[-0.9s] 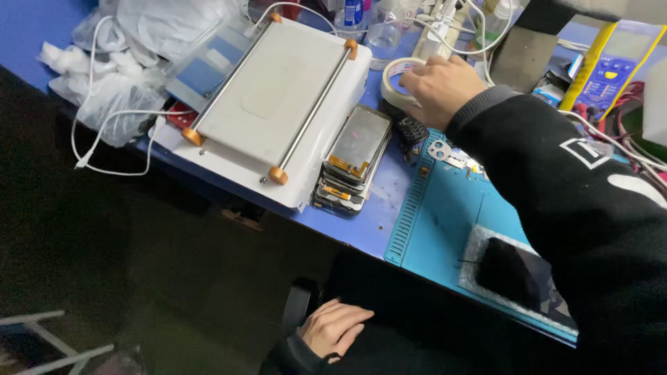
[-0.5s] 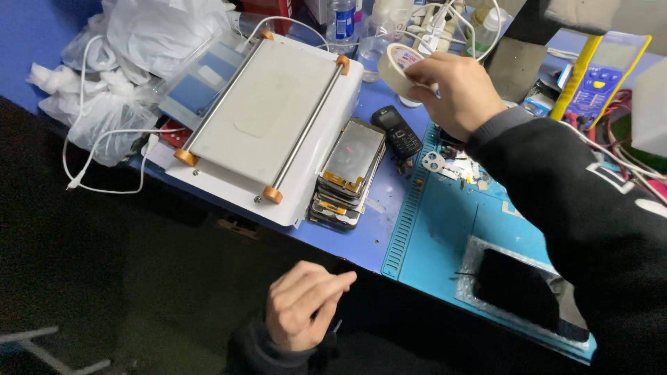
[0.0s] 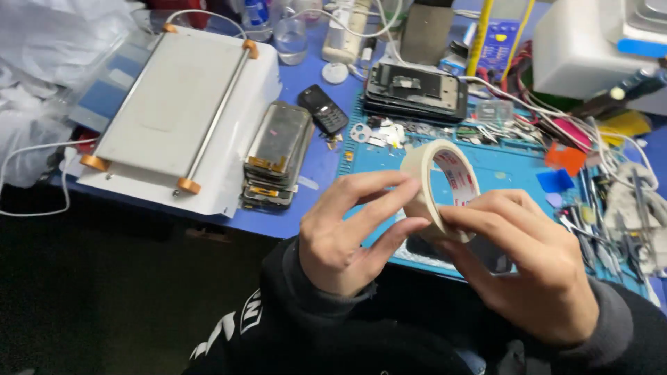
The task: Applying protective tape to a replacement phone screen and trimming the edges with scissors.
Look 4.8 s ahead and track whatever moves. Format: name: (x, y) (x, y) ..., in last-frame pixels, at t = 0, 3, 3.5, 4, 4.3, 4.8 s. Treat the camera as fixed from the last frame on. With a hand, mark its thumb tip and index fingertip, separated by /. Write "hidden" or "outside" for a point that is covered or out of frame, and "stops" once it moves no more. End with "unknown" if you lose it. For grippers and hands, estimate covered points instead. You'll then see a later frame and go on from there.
roll of white masking tape: (440, 191) hidden hidden hidden (597, 302) (593, 302)
strip of white masking tape: hidden (484, 230) (488, 231) (481, 233) (476, 266) (474, 267)
left hand: (421, 220)/(414, 177) (429, 219)/(426, 221) (432, 225)/(429, 222) (424, 221)/(417, 222) stops

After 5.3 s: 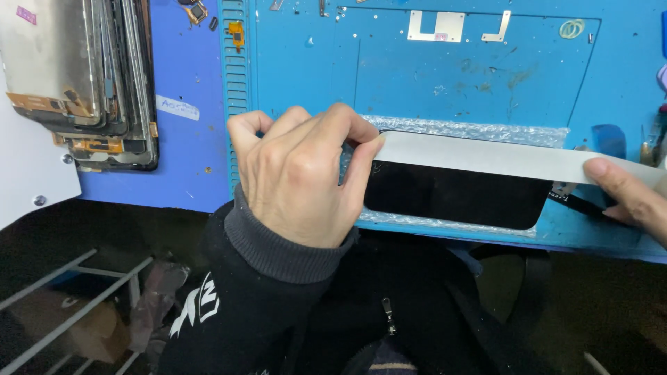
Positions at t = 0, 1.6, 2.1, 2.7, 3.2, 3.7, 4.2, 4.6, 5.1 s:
roll of white masking tape: (656, 160) hidden hidden outside outside outside outside outside outside
strip of white masking tape: (479, 157) (485, 154) (483, 152) (482, 144) (470, 146) (479, 144) (479, 147) (435, 142) (433, 144)
left hand: (376, 137)/(362, 148) (380, 131)/(364, 144) (373, 135)/(363, 116) (467, 260)/(387, 132) (568, 289)/(537, 150) (504, 265)/(443, 136) (583, 204)/(602, 104) (565, 150)/(596, 132) (579, 151)/(612, 132)

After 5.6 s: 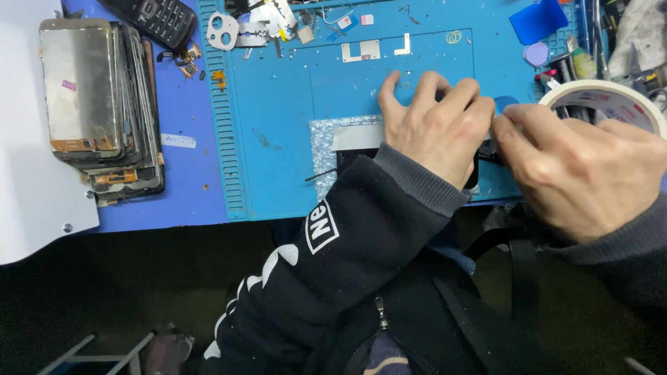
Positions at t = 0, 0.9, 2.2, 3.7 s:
roll of white masking tape: (602, 117) (556, 205) (468, 207) (461, 194)
strip of white masking tape: (363, 136) (405, 132) stops
left hand: (466, 125)/(482, 112) (482, 216)/(458, 188) (372, 201)/(380, 185) (428, 227)/(410, 225)
right hand: (522, 138)/(508, 112) (534, 253)/(496, 207) (476, 191)/(453, 173) (464, 202)/(469, 191)

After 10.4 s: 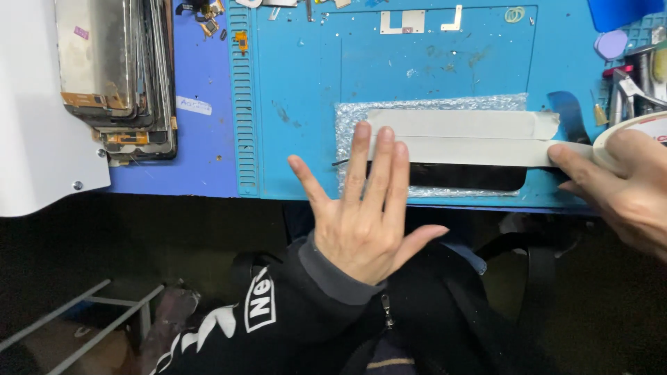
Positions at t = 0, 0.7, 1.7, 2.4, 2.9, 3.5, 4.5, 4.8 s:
roll of white masking tape: (636, 142) (643, 138) hidden outside (658, 241) (601, 237) (606, 187) (638, 183)
strip of white masking tape: (459, 151) (452, 153) (404, 151) (403, 152) (452, 154) stops
strip of white masking tape: hidden hidden hidden hidden hidden hidden (450, 204) (469, 196)
left hand: (443, 231)/(397, 143) (443, 240)/(394, 144) (544, 149)/(567, 131) (524, 157)/(551, 141) (535, 147)/(539, 154) (546, 273)/(523, 232) (359, 195)/(339, 211) (363, 188)/(349, 202)
right hand: (583, 179)/(565, 143) (568, 187)/(558, 141) (603, 159)/(606, 162) (596, 171)/(597, 156) (585, 291)/(535, 230) (571, 263)/(546, 207) (575, 220)/(561, 219) (579, 204)/(597, 219)

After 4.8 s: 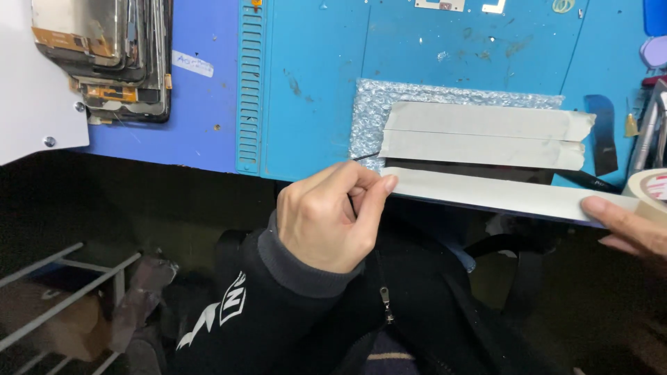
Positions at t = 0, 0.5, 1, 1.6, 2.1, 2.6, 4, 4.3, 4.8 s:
roll of white masking tape: (650, 196) (641, 187) (641, 184) (641, 185) (641, 185) (642, 184) outside outside outside
strip of white masking tape: (486, 194) (473, 183) (475, 182) (474, 182) (474, 182) (476, 181) (480, 166) (492, 175) (495, 174)
left hand: (389, 177)/(371, 191) (381, 172)/(369, 182) (386, 171)/(375, 179) (386, 172)/(376, 177) (386, 172)/(376, 179) (388, 172)/(375, 178) (424, 235)/(410, 172) (444, 247)/(421, 160) (582, 298)/(596, 173)
right hand: (588, 212)/(601, 227) (593, 219)/(570, 190) (587, 218)/(567, 194) (584, 221)/(568, 204) (592, 222)/(565, 198) (596, 218)/(566, 199) (618, 203)/(583, 165) (634, 219)/(589, 170) (628, 217)/(619, 173)

